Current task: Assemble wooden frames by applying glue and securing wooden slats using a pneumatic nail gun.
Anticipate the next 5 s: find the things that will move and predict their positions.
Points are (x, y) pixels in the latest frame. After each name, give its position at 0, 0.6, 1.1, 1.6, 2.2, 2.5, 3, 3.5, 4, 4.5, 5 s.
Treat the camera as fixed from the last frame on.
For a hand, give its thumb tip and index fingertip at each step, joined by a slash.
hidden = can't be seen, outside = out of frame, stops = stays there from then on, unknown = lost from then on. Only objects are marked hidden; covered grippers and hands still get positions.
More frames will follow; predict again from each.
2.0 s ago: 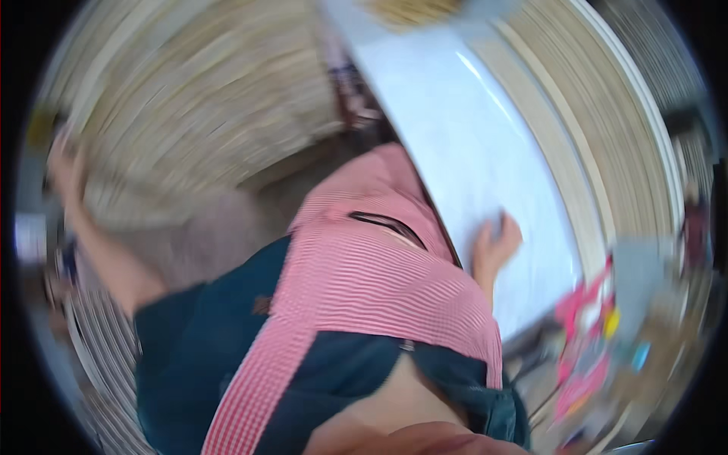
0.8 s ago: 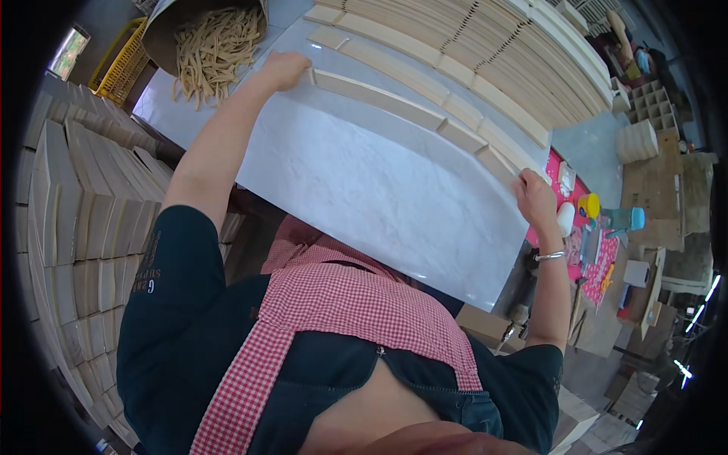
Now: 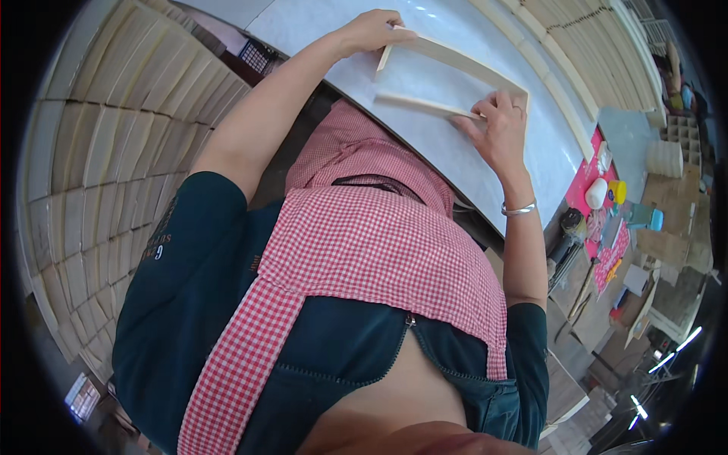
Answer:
grooved wooden strip folding into a frame: (449, 84) (450, 85) (453, 75) (448, 66) (432, 62) (441, 72) (456, 87) (452, 86) (457, 93) stops
tan rubber band: hidden hidden hidden hidden outside (421, 18) (412, 44) (463, 129) hidden hidden hidden
left hand: (404, 41)/(400, 36) (413, 43)/(407, 37) (385, 94)/(398, 36) (387, 97)/(397, 42) (383, 105)/(398, 47) (385, 101)/(400, 42) (384, 97)/(399, 39) (374, 93)/(392, 38) (375, 95)/(395, 40) (380, 76)/(381, 75) (373, 83)/(376, 81)
right hand: (466, 116)/(477, 109) (459, 112)/(466, 109) (395, 88)/(416, 86) (378, 38)/(381, 18) outside (426, 19)/(427, 24) (402, 70)/(409, 68) (521, 167)/(526, 154) (511, 151)/(518, 131) stops

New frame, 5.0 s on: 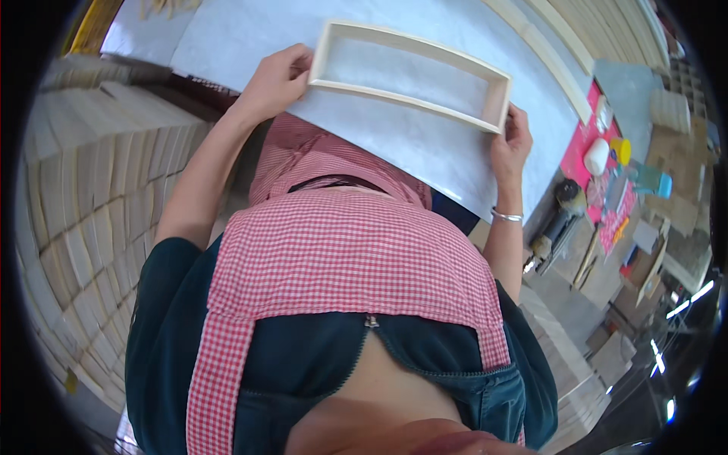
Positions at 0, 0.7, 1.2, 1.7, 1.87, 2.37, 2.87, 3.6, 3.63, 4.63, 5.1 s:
grooved wooden strip folding into a frame: (412, 74) (432, 70) stops
white glue bottle with red nozzle: (597, 156) (600, 155) (618, 156) (413, 107) (410, 102) (409, 72) (429, 52) (538, 126) (541, 128) (541, 203) (388, 138)
left hand: (314, 79)/(317, 75) (306, 82)/(309, 66) (327, 75)/(328, 51) (351, 78)/(350, 52) (351, 76)/(349, 53) (349, 78)/(349, 54) (350, 79)/(348, 54) (345, 79)/(344, 53) (345, 79)/(343, 53) (343, 76)/(339, 51) (349, 77)/(346, 52)
right hand: (497, 123)/(500, 102) (592, 147)/(603, 164) (620, 161)/(621, 166) (433, 109)/(463, 85) (422, 109)/(460, 79) (419, 82)/(461, 55) (437, 65)/(480, 44) (529, 124)/(563, 125) (532, 126)/(566, 129) (535, 191)/(567, 193) (408, 131)/(454, 108)

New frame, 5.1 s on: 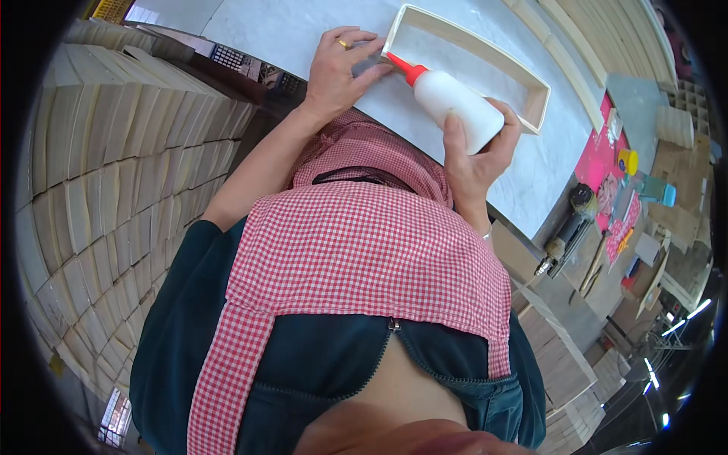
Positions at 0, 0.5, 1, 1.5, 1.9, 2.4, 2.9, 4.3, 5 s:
white glue bottle with red nozzle: (455, 107) (506, 138) (559, 185) (605, 180) (614, 157) (608, 155) stops
rectangular wooden panel: hidden hidden hidden hidden hidden hidden hidden (672, 230) (464, 58)
right hand: (447, 118)/(491, 100) (496, 145)/(534, 139) (547, 185)/(574, 191) (591, 181)/(597, 197) (604, 149)/(606, 166) (589, 229)/(583, 236) (605, 299)/(613, 304) (634, 281)/(671, 280) (512, 107)/(515, 46)

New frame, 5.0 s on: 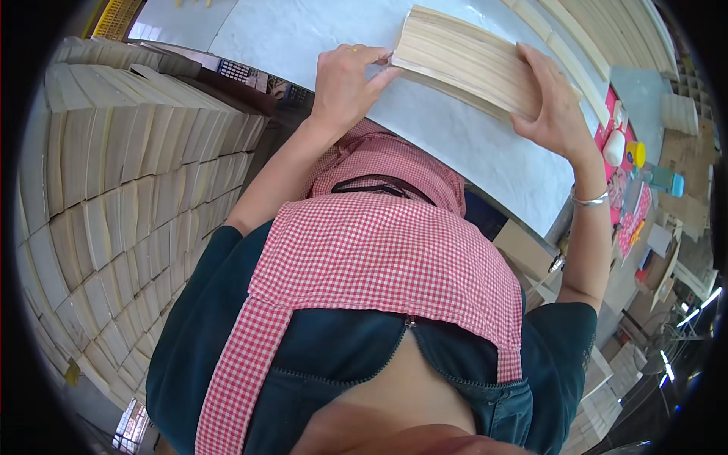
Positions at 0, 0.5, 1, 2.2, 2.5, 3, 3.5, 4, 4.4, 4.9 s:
rectangular wooden panel: (469, 63) (462, 62) (464, 64) (463, 72) (458, 68) (449, 67) (454, 69) (454, 67) stops
yellow pneumatic nail gun: (569, 230) (569, 230) (569, 230) (569, 230) (569, 230) (569, 230) (569, 230) (569, 230) (569, 230) (590, 212)
left hand: (395, 71)/(388, 55) (392, 69)/(386, 57) (388, 68)/(379, 57) (366, 72)/(342, 60) (492, 119)/(498, 92) (492, 123)/(496, 95) (498, 117)/(498, 92) (505, 122)/(505, 94) (506, 122)/(506, 94) (517, 119)/(522, 90)
right hand: (519, 108)/(518, 48) (506, 96)/(504, 49) (508, 97)/(520, 48) (532, 135)/(532, 130) (533, 101)/(535, 98) (527, 97)/(528, 97) (532, 120)/(535, 113) (521, 143)/(523, 140) (532, 151)/(539, 143) (578, 218)/(589, 223)

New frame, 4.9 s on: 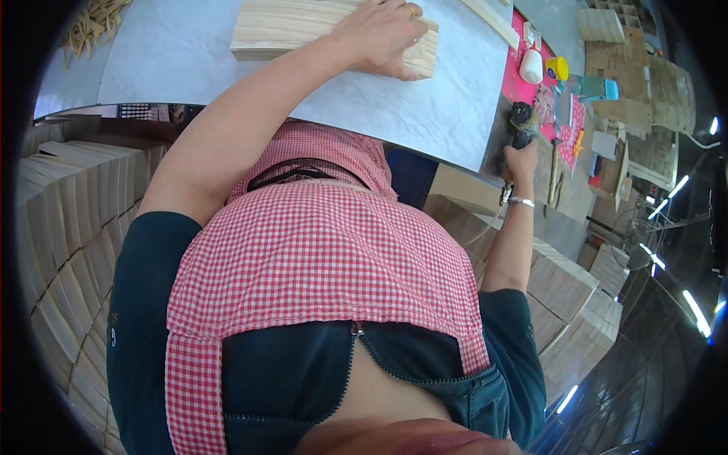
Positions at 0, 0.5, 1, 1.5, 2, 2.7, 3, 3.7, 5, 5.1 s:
grooved wooden strip folding into a frame: (324, 52) (324, 52) (324, 52) (324, 52) (324, 52) (324, 52) (324, 52) (392, 67) (375, 61) (368, 60)
rectangular wooden panel: (333, 27) (334, 34) (336, 34) (335, 37) (336, 37) (337, 37) (333, 36) (390, 35) (385, 34) (382, 30)
yellow pneumatic nail gun: (522, 134) (500, 126) (489, 116) (494, 91) (498, 83) (497, 51) (495, 51) (488, 95) (420, 90) (406, 88)
left hand: (412, 63)/(411, 33) (420, 70)/(421, 32) (421, 65)/(427, 26) (412, 68)/(413, 35) (406, 66)/(406, 40) (409, 73)/(411, 43) (387, 60)/(392, 23) (347, 64)/(350, 25) (322, 74)/(332, 5) (325, 74)/(335, 4)
right hand: (511, 144)/(524, 146) (490, 137)/(494, 153) (476, 128)/(482, 140) (480, 102)/(485, 115) (490, 92)/(496, 105) (488, 58)/(495, 73) (488, 62)/(494, 78) (474, 108)/(482, 119) (414, 112)/(427, 113) (398, 115)/(414, 114)

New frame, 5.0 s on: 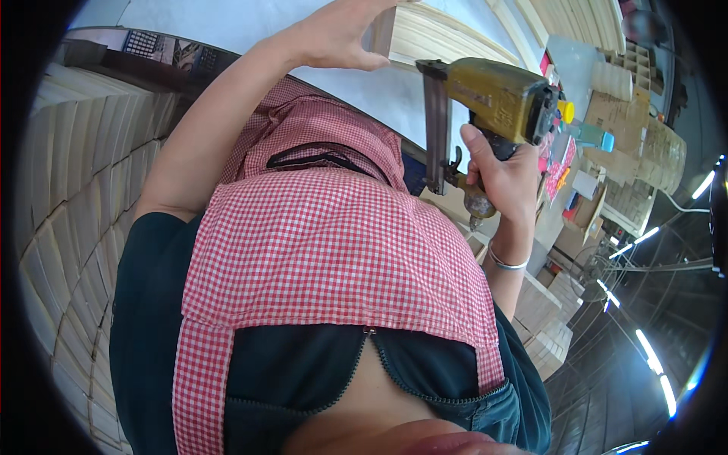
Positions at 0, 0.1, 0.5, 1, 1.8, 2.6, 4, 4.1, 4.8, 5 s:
grooved wooden strip folding into a frame: (438, 71) (433, 68) (434, 61) (434, 59) (421, 49) (433, 48) (450, 61) (452, 60) outside outside
rectangular wooden panel: (455, 50) (456, 46) (454, 43) (453, 42) (448, 50) (452, 46) (460, 59) (462, 59) outside outside
yellow pneumatic nail gun: (483, 116) (474, 111) (468, 104) (471, 65) (472, 47) (488, 14) (539, 67) (546, 72) (517, 171) (517, 175)
left hand: (382, 65)/(412, 2) (386, 65)/(417, 3) (389, 63)/outside (393, 59)/outside (364, 47)/outside (392, 38)/outside (432, 72)/(448, 41) (432, 72)/(448, 41) (275, 4)/outside (344, 58)/(352, 34)
right hand: (467, 131)/(474, 133) (454, 130)/(463, 131) (447, 126)/(456, 125) (454, 88)/(464, 92) (457, 75)/(468, 81) (477, 38)/(489, 60) (526, 78)/(526, 95) (529, 80)/(528, 97) (509, 165)/(523, 163) (490, 107)/(501, 100)

